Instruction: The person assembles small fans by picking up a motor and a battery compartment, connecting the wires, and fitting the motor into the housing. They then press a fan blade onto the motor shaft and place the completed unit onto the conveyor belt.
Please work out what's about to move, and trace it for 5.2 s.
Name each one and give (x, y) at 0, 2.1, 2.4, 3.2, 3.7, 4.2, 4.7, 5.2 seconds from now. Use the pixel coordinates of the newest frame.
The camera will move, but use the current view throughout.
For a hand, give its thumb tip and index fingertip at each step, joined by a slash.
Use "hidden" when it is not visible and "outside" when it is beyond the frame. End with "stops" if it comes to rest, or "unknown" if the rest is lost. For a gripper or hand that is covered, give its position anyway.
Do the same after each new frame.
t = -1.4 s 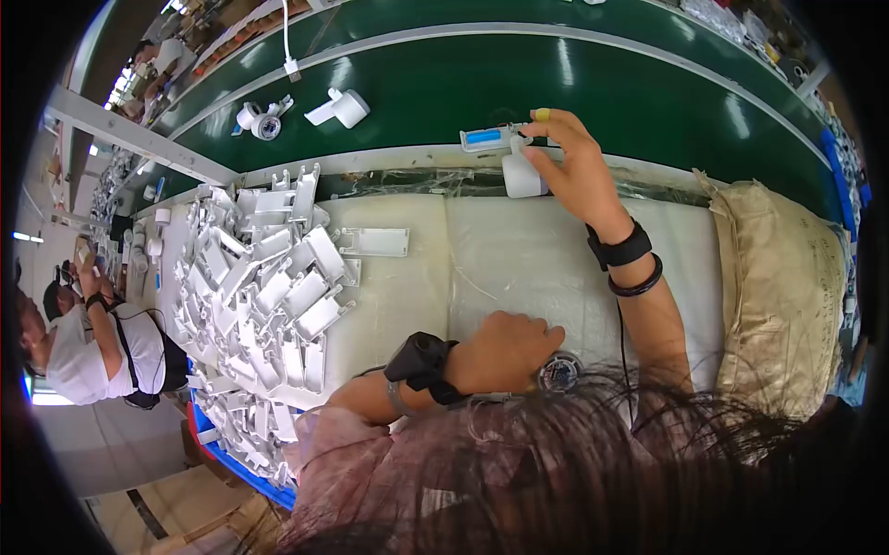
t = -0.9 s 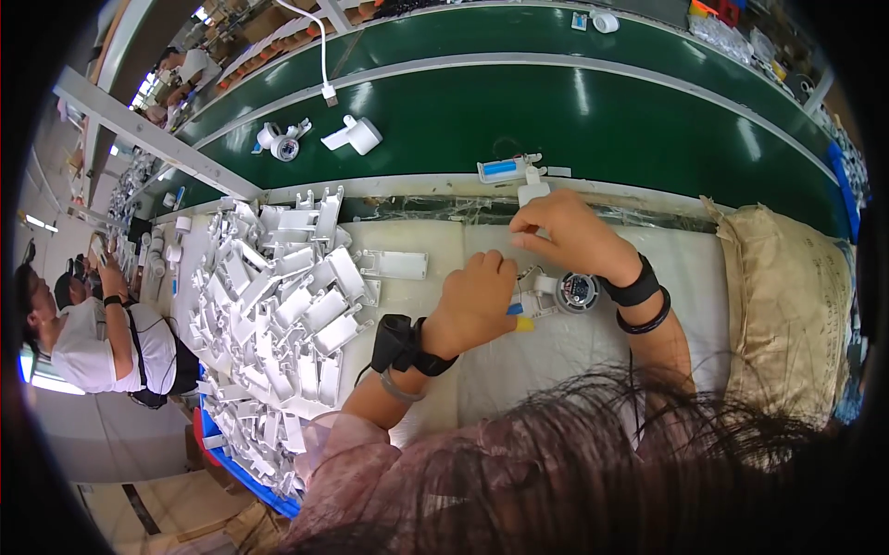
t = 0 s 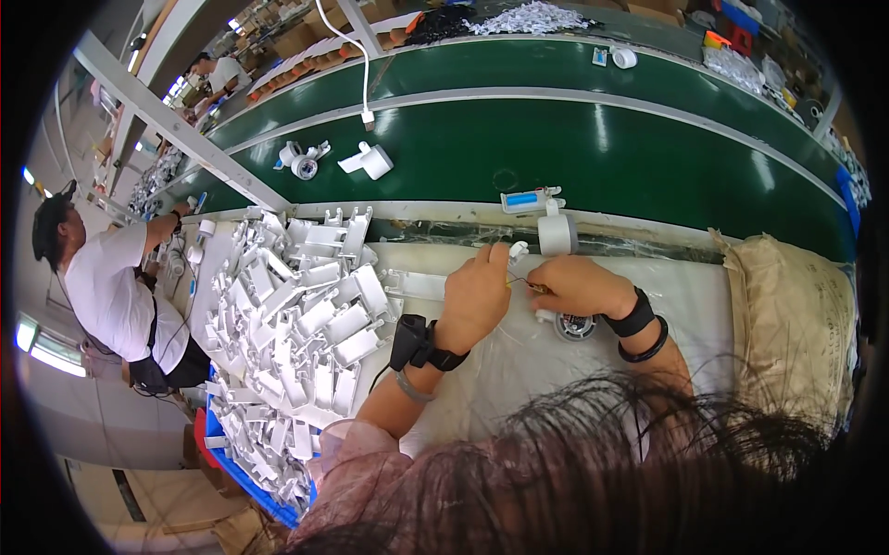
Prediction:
white mini fan with battery handle: (550, 305) (521, 284) (523, 278) (515, 254) (511, 260) (511, 256) (512, 261) (575, 333)
left hand: (501, 281)/(497, 259) (489, 243)/(497, 232) (489, 242)/(498, 230) (500, 244)/(511, 230) (498, 240)/(511, 232) (504, 244)/(514, 227) (510, 260)/(517, 228) (569, 339)/(583, 307)
right hand: (538, 306)/(540, 292) (515, 287)/(512, 271) (519, 286)/(515, 276) (530, 243)/(525, 231) (529, 247)/(523, 234) (531, 254)/(529, 241) (537, 259)/(536, 250) (592, 345)/(596, 344)

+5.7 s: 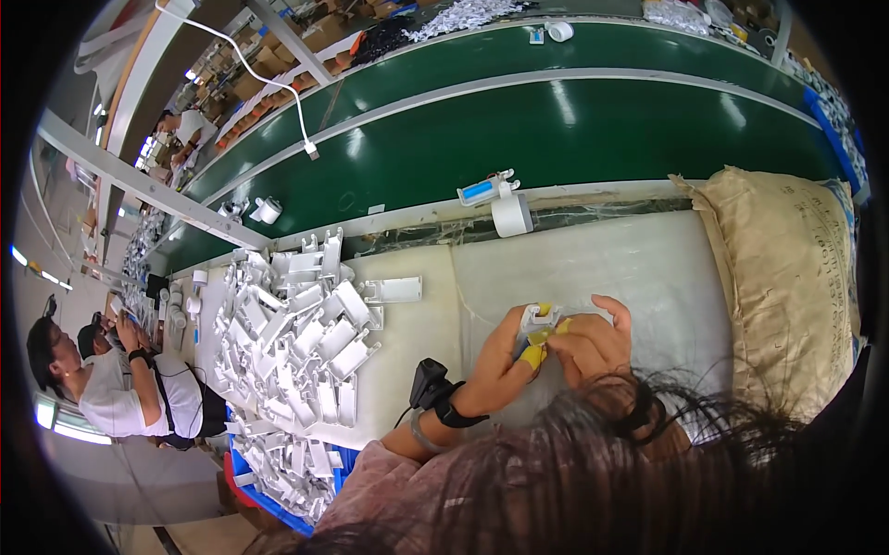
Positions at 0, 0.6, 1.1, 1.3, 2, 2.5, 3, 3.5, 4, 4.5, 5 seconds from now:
white mini fan with battery handle: (539, 330) (541, 335) (538, 336) (539, 336) (542, 333) (546, 333) (529, 344) (566, 321) (572, 348) (557, 357) (529, 325)
left hand: (535, 349)/(545, 310) (534, 362)/(546, 323) (535, 355)/(542, 318) (538, 358)/(546, 323) (546, 351)/(549, 317) (539, 348)/(546, 322) (491, 312)/(529, 312) (525, 321)/(546, 312) (556, 344)/(576, 334) (569, 342)/(576, 331) (531, 322)/(539, 297)
right hand: (560, 344)/(557, 343) (562, 344)/(556, 341) (562, 341)/(557, 339) (562, 341)/(558, 339) (560, 339)/(560, 338) (559, 343)/(557, 341) (543, 385)/(549, 301) (611, 305)/(611, 260) (592, 316)/(582, 299) (570, 323)/(564, 309) (557, 344)/(565, 291)

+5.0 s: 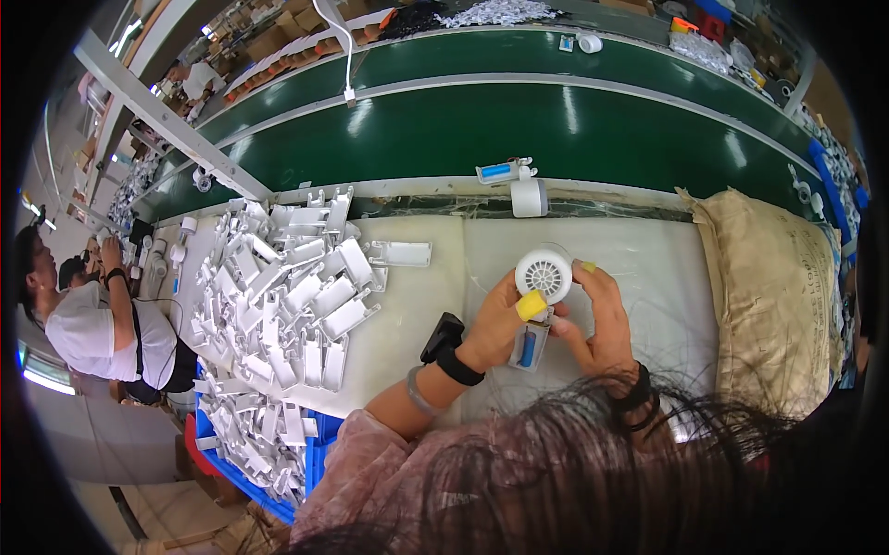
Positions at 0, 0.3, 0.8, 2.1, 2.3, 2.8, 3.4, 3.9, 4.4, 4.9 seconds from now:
white mini fan with battery handle: (539, 298) (530, 298) (502, 268) (510, 268) (513, 270) (510, 263) (538, 268) (528, 279) (534, 285) (492, 246)
white plastic handle cover: (401, 254) (401, 254) (401, 254) (401, 254) (401, 254) (401, 254) (408, 246) (436, 249) (421, 239) (519, 289)
left hand: (542, 295)/(549, 275) (530, 279)/(546, 267) (494, 252)/(504, 240) (514, 265)/(505, 245) (512, 262)/(512, 248) (499, 245)/(514, 234) (539, 255)/(535, 227) (525, 242)/(533, 248) (520, 241)/(527, 245) (482, 230)/(490, 228)
right hand: (564, 319)/(579, 268) (548, 328)/(565, 271) (517, 362)/(504, 342) (525, 333)/(525, 286) (535, 332)/(529, 292) (555, 303)/(556, 257) (433, 257)/(431, 237) (426, 241)/(446, 234) (437, 246)/(447, 228) (523, 312)/(550, 293)

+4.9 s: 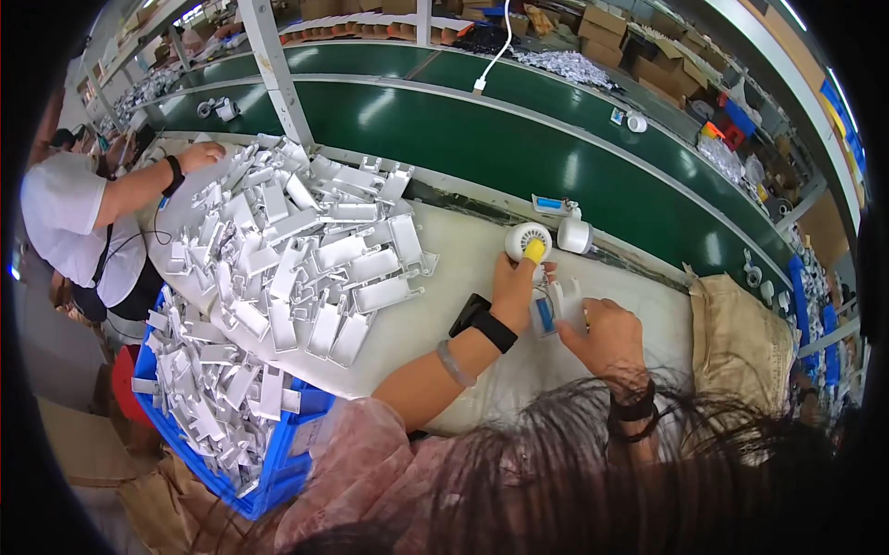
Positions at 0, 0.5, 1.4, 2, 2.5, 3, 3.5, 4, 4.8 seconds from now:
white mini fan with battery handle: (533, 266) (537, 269) (550, 265) (547, 262) (540, 269) (541, 271) (552, 259) (538, 267) (555, 287)
white plastic handle cover: (568, 305) (551, 302) (557, 309) (556, 306) (557, 308) (556, 310) (568, 297) (554, 300) (545, 338)
left hand: (532, 249)/(533, 250) (535, 262)/(529, 256) (554, 272)/(545, 246) (550, 268)/(546, 243) (549, 274)/(543, 244) (556, 278)/(563, 264) (565, 294)/(573, 281) (554, 270)/(562, 268) (558, 293)/(561, 300)
right hand: (562, 327)/(586, 316) (543, 322)/(567, 315) (549, 317)/(553, 305) (551, 324)/(545, 314) (551, 329)/(546, 324) (558, 320)/(545, 317) (573, 311)/(563, 299) (555, 319)/(558, 308) (576, 313)/(574, 311)

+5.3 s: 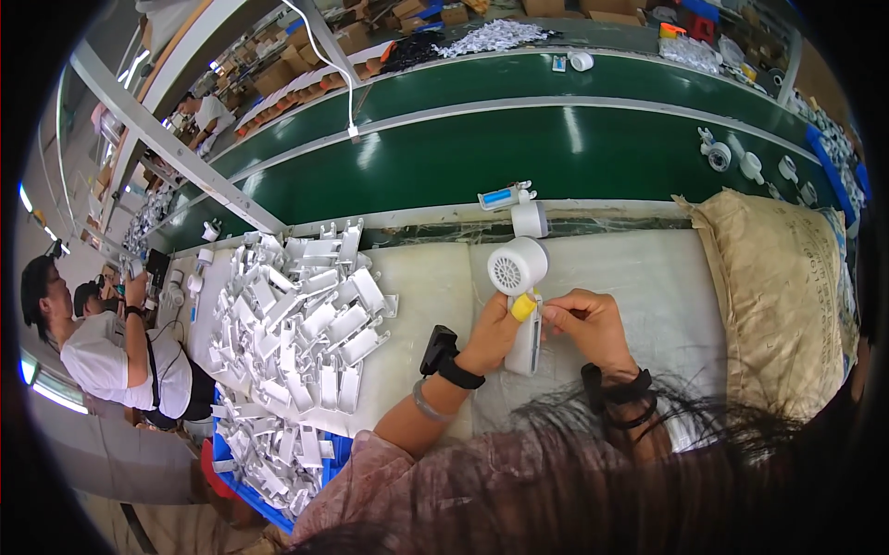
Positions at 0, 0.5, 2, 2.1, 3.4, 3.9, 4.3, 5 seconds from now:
white mini fan with battery handle: (521, 289) (521, 291) (514, 292) (512, 291) (511, 291) (504, 286) stops
white plastic handle cover: (524, 343) (522, 346) (522, 339) (521, 339) (526, 332) (522, 321) (517, 323) (534, 314)
left hand: (527, 295)/(535, 296) (529, 299)/(535, 300) (521, 302)/(523, 286) (520, 299)/(526, 288) (518, 301)/(517, 284) (511, 299)/(508, 280) (506, 298)/(505, 277) (503, 297)/(511, 283)
right hand: (548, 313)/(544, 307) (548, 315)/(543, 312) (542, 312)/(540, 304) (541, 314)/(534, 308) (528, 320)/(539, 299) (515, 339)/(530, 317) (509, 347)/(526, 324) (520, 329)/(527, 300)

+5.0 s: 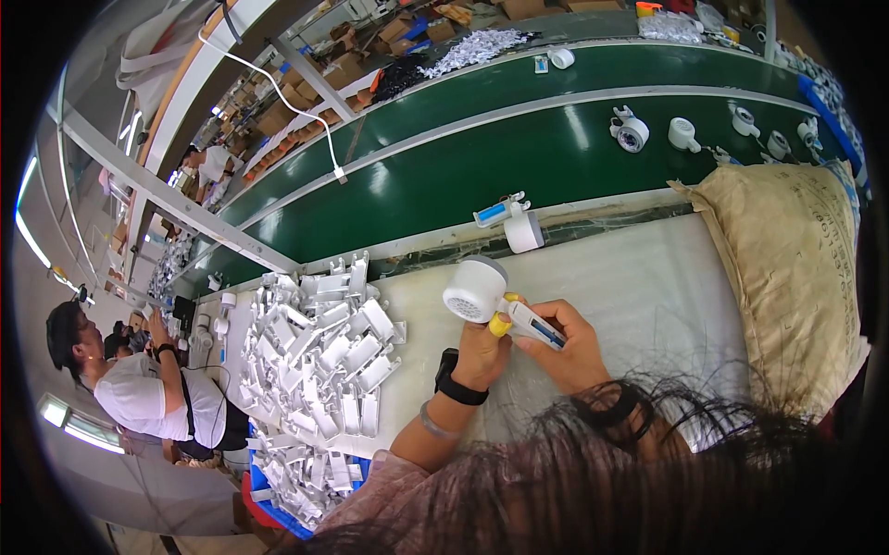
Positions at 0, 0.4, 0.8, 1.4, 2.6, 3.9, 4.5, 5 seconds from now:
left hand: (500, 314)/(512, 297) (500, 316)/(511, 298) (516, 310)/(526, 281) (520, 317)/(534, 288) (518, 315)/(530, 282) stops
right hand: (522, 343)/(527, 313) (523, 345)/(527, 310) (550, 326)/(541, 303) (552, 336)/(534, 321) (551, 335)/(533, 316) (553, 332)/(541, 311) stops

